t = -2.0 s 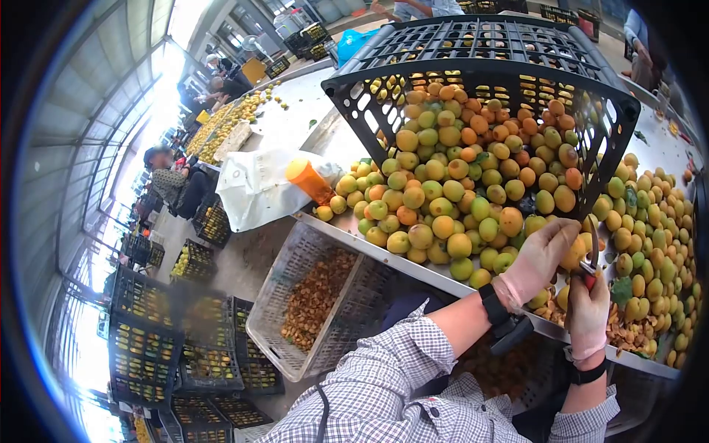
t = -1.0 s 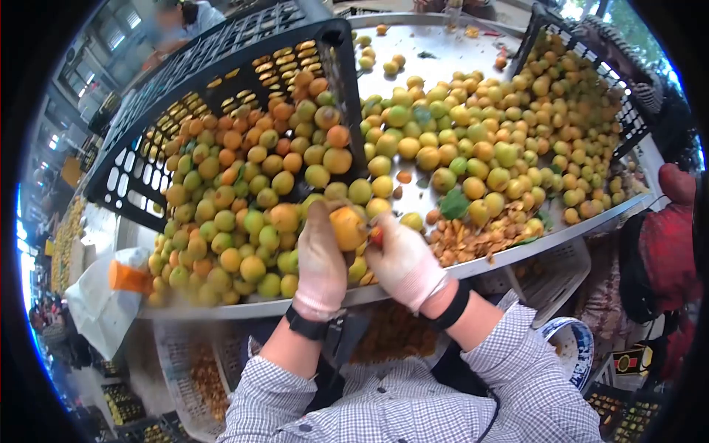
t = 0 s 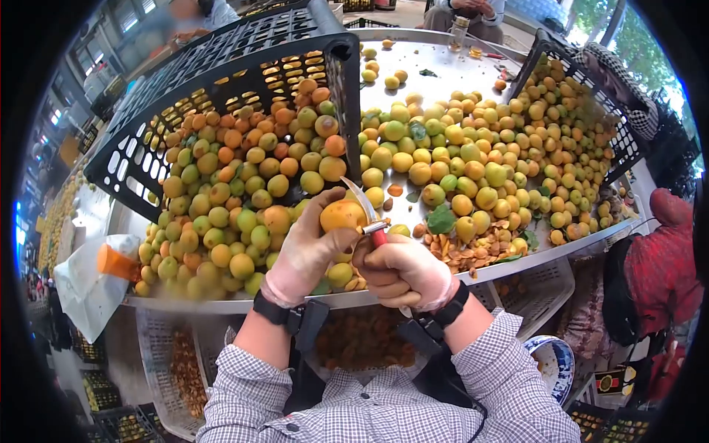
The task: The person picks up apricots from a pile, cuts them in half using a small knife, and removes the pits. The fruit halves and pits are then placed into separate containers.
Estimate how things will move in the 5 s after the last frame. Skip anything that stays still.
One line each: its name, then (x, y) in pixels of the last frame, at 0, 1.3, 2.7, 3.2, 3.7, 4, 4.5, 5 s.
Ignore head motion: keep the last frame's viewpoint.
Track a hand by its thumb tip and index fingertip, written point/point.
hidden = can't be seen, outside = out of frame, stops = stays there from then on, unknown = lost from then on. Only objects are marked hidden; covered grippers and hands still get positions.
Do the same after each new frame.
small curved knife with red handle: (371, 219) (366, 232) (363, 246) (380, 214) (366, 231) (379, 219) (363, 260) (348, 288)
yellow-orange apricot: (342, 218) (341, 212) (272, 176) (362, 236) (358, 252) (363, 221) hidden hidden
left hand: (357, 232)/(344, 196) (360, 233)/(327, 178) (283, 180)/(287, 178) (346, 217)/(358, 213) (362, 235)/(363, 239) (351, 221)/(363, 223) (360, 237)/(377, 255) (358, 281)/(364, 270)
right hand: (369, 260)/(367, 263) (373, 254)/(373, 239) (371, 261)/(376, 253) (363, 224)/(367, 220) (360, 247)/(367, 232) (361, 231)/(374, 238) (366, 262)/(373, 255) (350, 292)/(353, 277)

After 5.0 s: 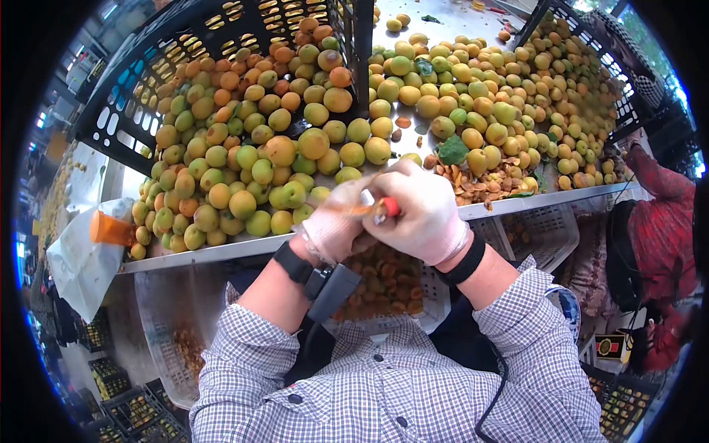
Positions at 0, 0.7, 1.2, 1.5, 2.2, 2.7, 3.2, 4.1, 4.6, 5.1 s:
small curved knife with red handle: (366, 208) (410, 169) (481, 134) (475, 113) (458, 130) (427, 161) (451, 131) (379, 124) (419, 111) (431, 111)
yellow-orange apricot: hidden (382, 207) (367, 181) (379, 185) (380, 183) (376, 180) (375, 175) (357, 147) (356, 167) hidden
left hand: (373, 205)/(379, 194) (391, 193)/(383, 159) (342, 144)/(375, 158) (359, 146)/(389, 162) (370, 157)/(388, 169) (365, 154)/(384, 164) (355, 146)/(380, 161) (330, 131)/(351, 131) (332, 131)/(361, 140) (363, 183)/(357, 181)
right hand: (367, 213)/(372, 194) (394, 174)/(399, 184) (445, 145)/(430, 164) (444, 112)/(429, 138) (421, 110)/(417, 142) (392, 131)/(387, 160) (427, 106)/(429, 136) (362, 146)/(367, 132) (404, 133)/(401, 125) (422, 126)/(424, 119)

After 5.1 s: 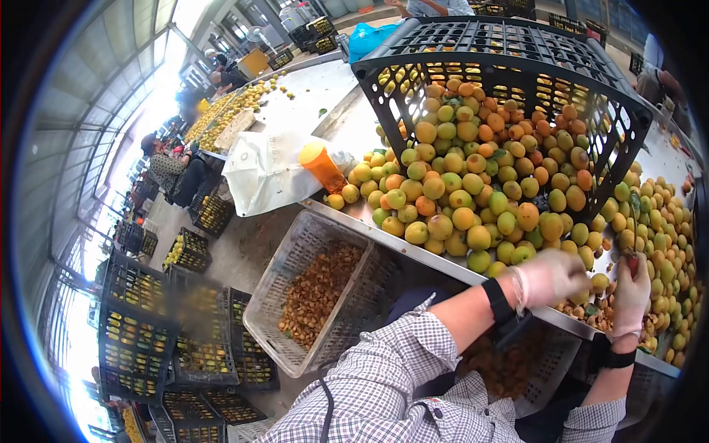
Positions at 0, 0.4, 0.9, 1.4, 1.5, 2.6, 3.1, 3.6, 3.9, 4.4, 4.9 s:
small curved knife with red handle: (634, 250) (621, 250) (609, 252) (608, 259) (607, 259) (592, 270) (604, 281) (615, 292) (625, 295) (627, 292) (617, 293)
blemished orange-yellow apricot: (528, 216) hidden hidden hidden hidden (587, 246) (603, 256) (615, 272) (627, 286) (625, 273) (622, 274)
left hand: (585, 284)/(576, 279) (530, 226)/(521, 209) (524, 221)/(520, 199) (521, 221)/(524, 202) (522, 223)/(525, 200) (591, 260)/(590, 228) (605, 276)/(606, 243) (618, 292)/(616, 256) (631, 305)/(625, 272) (628, 291)/(626, 258) (625, 287)/(622, 268)
right hand: (624, 259)/(626, 253) (611, 260)/(613, 254) (603, 261)/(602, 253) (599, 266)/(601, 258) (599, 266)/(602, 260) (591, 288)/(600, 269) (603, 300)/(616, 274) (615, 307)/(627, 284) (628, 305)/(635, 286) (621, 300)/(620, 292) (614, 312)/(622, 299)

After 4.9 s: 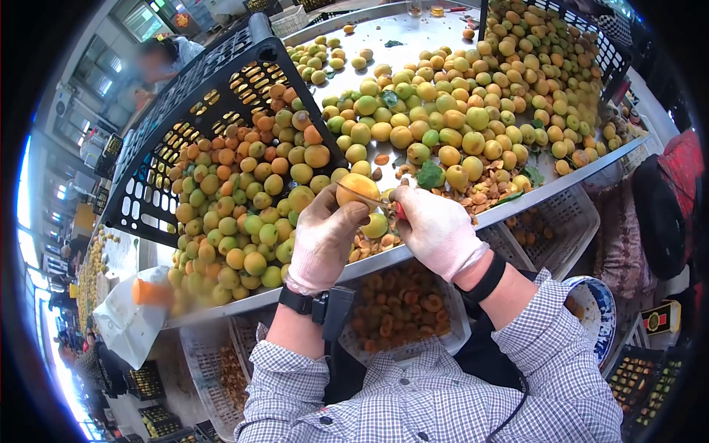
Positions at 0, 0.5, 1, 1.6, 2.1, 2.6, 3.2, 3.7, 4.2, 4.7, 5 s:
small curved knife with red handle: (385, 204) (388, 202) (417, 180) (374, 194) (377, 193) (377, 193) (386, 193) (379, 200) (375, 205) stops
blemished orange-yellow apricot: (357, 193) (357, 207) (348, 212) (338, 192) (359, 194) (358, 199) (361, 199) (343, 188) (351, 195) (347, 196) (344, 193)
left hand: (360, 205)/(362, 183) (346, 208)/(364, 196) (320, 212)/(351, 195) (312, 192)/(341, 182) (343, 197)/(363, 178) (336, 193)/(371, 180) (338, 198)/(374, 184) (319, 187)/(353, 174) (329, 191)/(358, 181) (359, 201)/(347, 177) (360, 204)/(338, 171)
right hand: (400, 221)/(398, 202) (402, 211)/(398, 194) (429, 187)/(428, 180) (377, 214)/(382, 206) (379, 212)/(384, 204) (378, 215)/(380, 203) (379, 227)/(389, 235) (383, 223)/(380, 217) (385, 225)/(384, 212) stops

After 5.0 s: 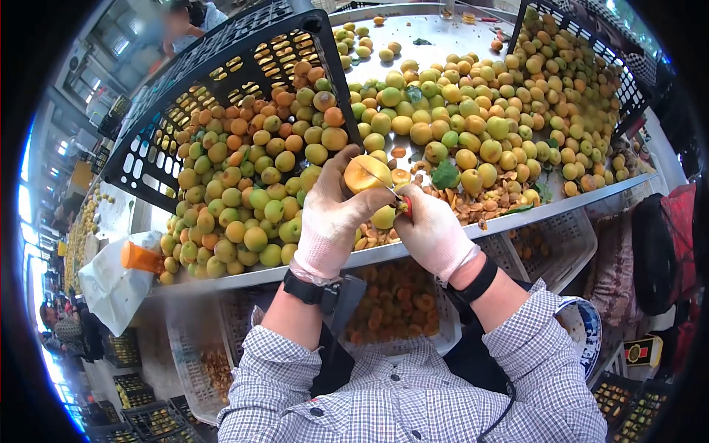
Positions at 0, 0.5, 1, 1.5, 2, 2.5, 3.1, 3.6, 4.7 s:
small curved knife with red handle: (395, 196) (394, 197) (397, 195) (400, 197) (401, 198) (397, 199) (403, 180) (389, 187) (420, 171)
blemished orange-yellow apricot: (368, 177) (366, 179) (373, 179) (376, 180) (379, 183) (374, 181) (382, 189) (422, 203) (529, 248)
left hand: (386, 190)/(363, 155) (388, 196)/(366, 161) (389, 197)/(377, 172) (372, 182)/(356, 163) (394, 196)/(345, 156) (395, 198)/(344, 153) (375, 177)/(385, 180) (363, 173)/(382, 190) (498, 245)/(486, 203)
right hand: (396, 217)/(399, 202) (398, 216)/(395, 199) (400, 216)/(401, 202) (404, 213)/(406, 204) (405, 216)/(406, 201) (399, 217)/(399, 203) (386, 182)/(393, 166) (378, 189)/(391, 192) (413, 164)/(406, 174)

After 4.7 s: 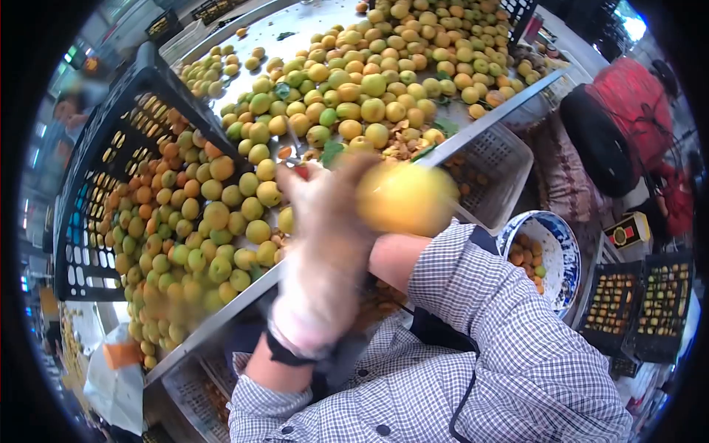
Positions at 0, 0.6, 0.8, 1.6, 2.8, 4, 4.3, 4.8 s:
small curved knife with red handle: (297, 164) (304, 137) (297, 144) (304, 125) (432, 72) (409, 76) stops
small yellow apricot: hidden hidden hidden hidden hidden (312, 139) (287, 128) hidden
left hand: (356, 215)/(338, 173) (174, 222)/(174, 216) (215, 221)/(195, 208) (190, 249)/(169, 248) (326, 153)/(313, 155) (310, 133)/(309, 124) (300, 124)/(296, 126) (285, 126)/(273, 116)
right hand: (285, 161)/(287, 174) (282, 146)/(282, 166) (274, 153)/(278, 170) (283, 138)/(282, 156) (410, 71)/(396, 90) (388, 78)/(377, 98) (386, 79)/(376, 100) (391, 73)/(382, 93)

